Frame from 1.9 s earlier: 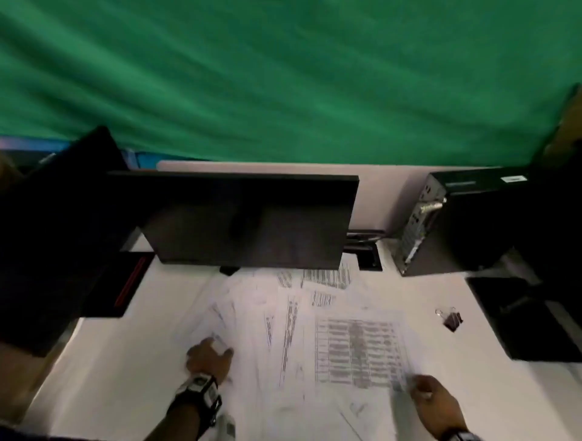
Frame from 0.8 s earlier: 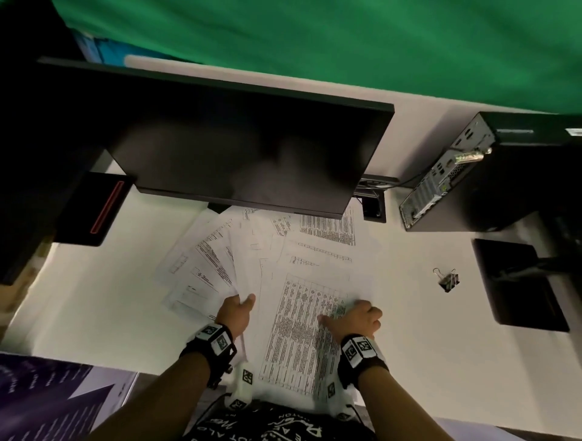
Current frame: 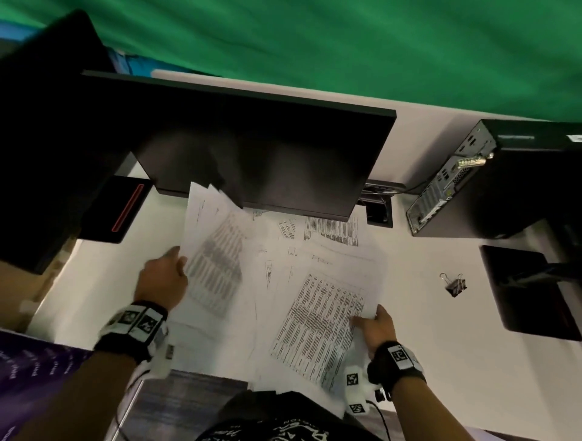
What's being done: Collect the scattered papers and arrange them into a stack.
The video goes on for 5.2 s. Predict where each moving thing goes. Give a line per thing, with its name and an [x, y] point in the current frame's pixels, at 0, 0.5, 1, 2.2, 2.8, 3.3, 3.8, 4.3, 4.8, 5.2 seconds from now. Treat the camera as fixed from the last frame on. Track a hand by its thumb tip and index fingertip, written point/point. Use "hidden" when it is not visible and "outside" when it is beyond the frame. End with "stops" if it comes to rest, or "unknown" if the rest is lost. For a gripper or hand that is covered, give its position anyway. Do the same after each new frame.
stack of printed papers: [318, 326] [340, 334] [330, 322] [344, 319] [321, 307] [331, 306] [339, 266] [382, 306] [370, 333] [369, 333]
loose printed sheets: [223, 259] [258, 237] [277, 281] [274, 266] [230, 271] [230, 271] [230, 271] [230, 271] [292, 279] [293, 290]
left hand: [180, 259]/[176, 252] [199, 248]/[202, 249] [234, 280]/[230, 273] [236, 255]/[242, 248] [274, 280]/[262, 268] [288, 288]/[286, 264] [296, 285]/[292, 266] [267, 296]/[264, 285] [306, 316]/[278, 302] [262, 282]/[257, 267]
right hand: [349, 321]/[355, 310] [362, 313]/[371, 320] [360, 338]/[358, 328] [381, 336]/[376, 322] [378, 335]/[375, 323] [393, 301]/[385, 298] [367, 304]/[369, 290] [407, 336]/[405, 327] [394, 355]/[394, 354] [393, 354]/[396, 351]

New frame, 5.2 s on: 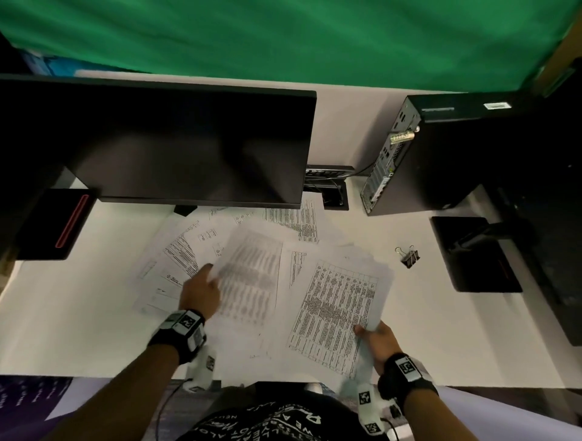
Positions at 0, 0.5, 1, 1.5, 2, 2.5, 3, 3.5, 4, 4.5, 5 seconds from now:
stack of printed papers: [332, 314] [321, 304] [340, 319] [339, 318] [337, 321] [340, 308] [308, 309] [297, 311] [309, 307] [291, 318] [299, 320]
loose printed sheets: [247, 282] [201, 263] [201, 263] [257, 287] [249, 288] [221, 276] [156, 198] [203, 269] [229, 238] [198, 266] [198, 266]
left hand: [216, 278]/[212, 264] [283, 284]/[273, 269] [254, 296]/[217, 289] [211, 275]/[214, 286] [207, 259]/[203, 276] [149, 240]/[156, 243] [60, 186]/[68, 198] [242, 281]/[245, 288] [180, 221]/[179, 225] [242, 287]/[218, 283] [247, 292]/[249, 281]
right hand: [355, 329]/[357, 326] [378, 306]/[368, 314] [365, 328]/[368, 323] [363, 329]/[368, 322] [366, 330]/[371, 323] [368, 323]/[371, 313] [336, 315]/[337, 311] [324, 316]/[332, 305] [332, 317]/[335, 307] [319, 322]/[337, 301] [332, 319]/[338, 302]

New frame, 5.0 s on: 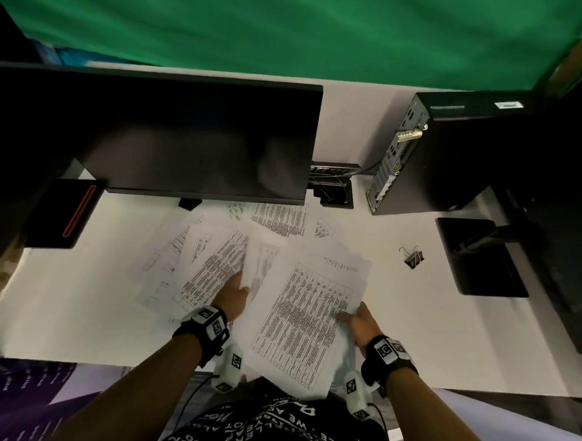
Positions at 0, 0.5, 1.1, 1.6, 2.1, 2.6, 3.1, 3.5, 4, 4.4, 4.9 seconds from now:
stack of printed papers: [300, 316] [305, 318] [308, 317] [320, 315] [307, 309] [309, 318] [310, 319] [312, 320] [313, 319] [313, 317] [316, 327]
loose printed sheets: [205, 259] [218, 269] [196, 251] [239, 245] [210, 260] [232, 275] [230, 279] [217, 275] [199, 269] [170, 187] [259, 283]
left hand: [248, 286]/[251, 276] [211, 272]/[181, 255] [175, 251]/[162, 228] [214, 251]/[200, 241] [251, 299]/[262, 273] [223, 274]/[214, 259] [209, 265]/[204, 266] [173, 265]/[169, 269] [163, 257]/[155, 255] [103, 185]/[101, 176] [223, 279]/[217, 271]
right hand: [332, 317]/[340, 301] [336, 323]/[345, 309] [337, 325]/[342, 308] [350, 311]/[360, 308] [337, 312]/[344, 304] [339, 327]/[348, 311] [337, 327]/[345, 311] [337, 327]/[348, 313] [334, 325]/[350, 311] [339, 326]/[350, 310] [339, 312]/[352, 307]

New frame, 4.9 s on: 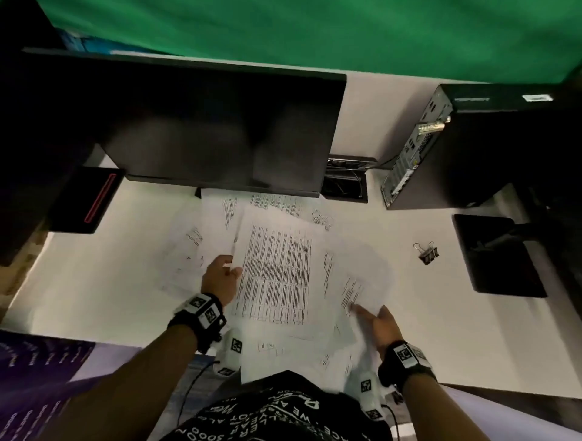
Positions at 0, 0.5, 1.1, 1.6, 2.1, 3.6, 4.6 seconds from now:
stack of printed papers: [327, 318] [325, 312] [324, 303] [318, 311] [319, 301] [334, 310] [316, 298]
loose printed sheets: [273, 273] [272, 282] [265, 191] [279, 268] [224, 241] [288, 269] [233, 237]
left hand: [238, 268]/[232, 260] [239, 271]/[235, 259] [222, 207]/[221, 191] [242, 276]/[238, 254] [257, 290]/[252, 273] [243, 264]/[247, 246] [262, 272]/[263, 260]
right hand: [352, 304]/[364, 300] [347, 321]/[358, 303] [351, 317]/[357, 302] [358, 310]/[358, 301] [342, 309]/[361, 302] [357, 311]/[369, 309] [367, 293]/[376, 298]

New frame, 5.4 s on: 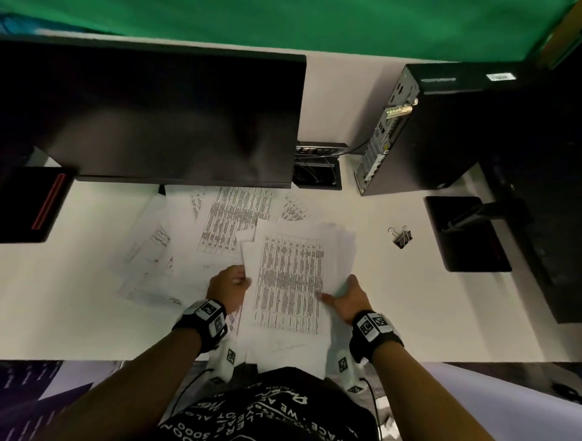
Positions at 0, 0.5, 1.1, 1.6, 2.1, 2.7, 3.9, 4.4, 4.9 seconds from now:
stack of printed papers: [293, 293] [295, 290] [294, 289] [295, 290] [298, 288] [299, 346] [315, 293] [327, 301] [338, 297]
loose printed sheets: [200, 238] [200, 238] [202, 233] [205, 227] [178, 215] [288, 222] [211, 240] [266, 280] [228, 241]
left hand: [248, 277]/[248, 273] [205, 260]/[172, 257] [185, 261]/[172, 245] [185, 241]/[177, 234] [212, 225]/[211, 215] [211, 240]/[211, 231] [158, 234]/[165, 223] [221, 290]/[224, 268] [252, 252]/[246, 245]
right hand: [318, 293]/[340, 287] [326, 298]/[343, 289] [326, 298]/[342, 290] [326, 299]/[342, 288] [325, 298]/[343, 287] [340, 311]/[354, 290] [345, 306]/[341, 286] [359, 311]/[357, 300] [366, 309]/[368, 303]

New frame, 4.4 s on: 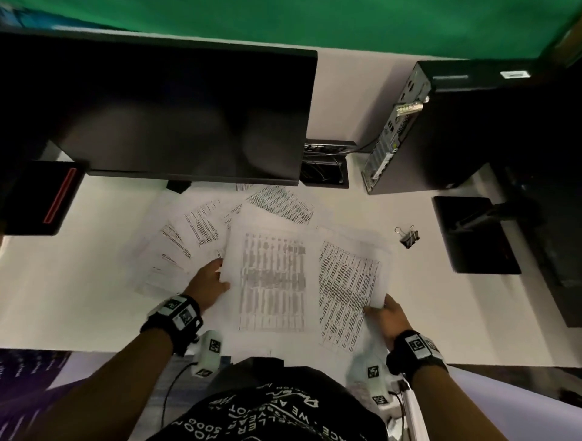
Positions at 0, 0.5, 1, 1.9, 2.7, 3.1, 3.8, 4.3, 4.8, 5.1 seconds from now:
stack of printed papers: [332, 300] [343, 297] [344, 294] [343, 294] [338, 295] [312, 292] [325, 292] stops
loose printed sheets: [271, 277] [234, 238] [259, 229] [252, 233] [252, 288] [199, 243] [227, 264] [232, 260] [194, 274] [171, 267]
left hand: [227, 287]/[230, 264] [257, 250]/[252, 243] [232, 210]/[220, 215] [223, 234]/[211, 220] [219, 287]/[211, 268] [261, 284]/[255, 259] [224, 278]/[200, 277] [227, 274]/[210, 264] [160, 271]/[143, 269] [152, 247]/[149, 230]
right hand: [363, 310]/[362, 299] [371, 308]/[373, 303] [371, 309]/[373, 301] [368, 308]/[373, 302] [356, 307]/[359, 298] [352, 294]/[358, 289] [353, 309]/[364, 296] stops

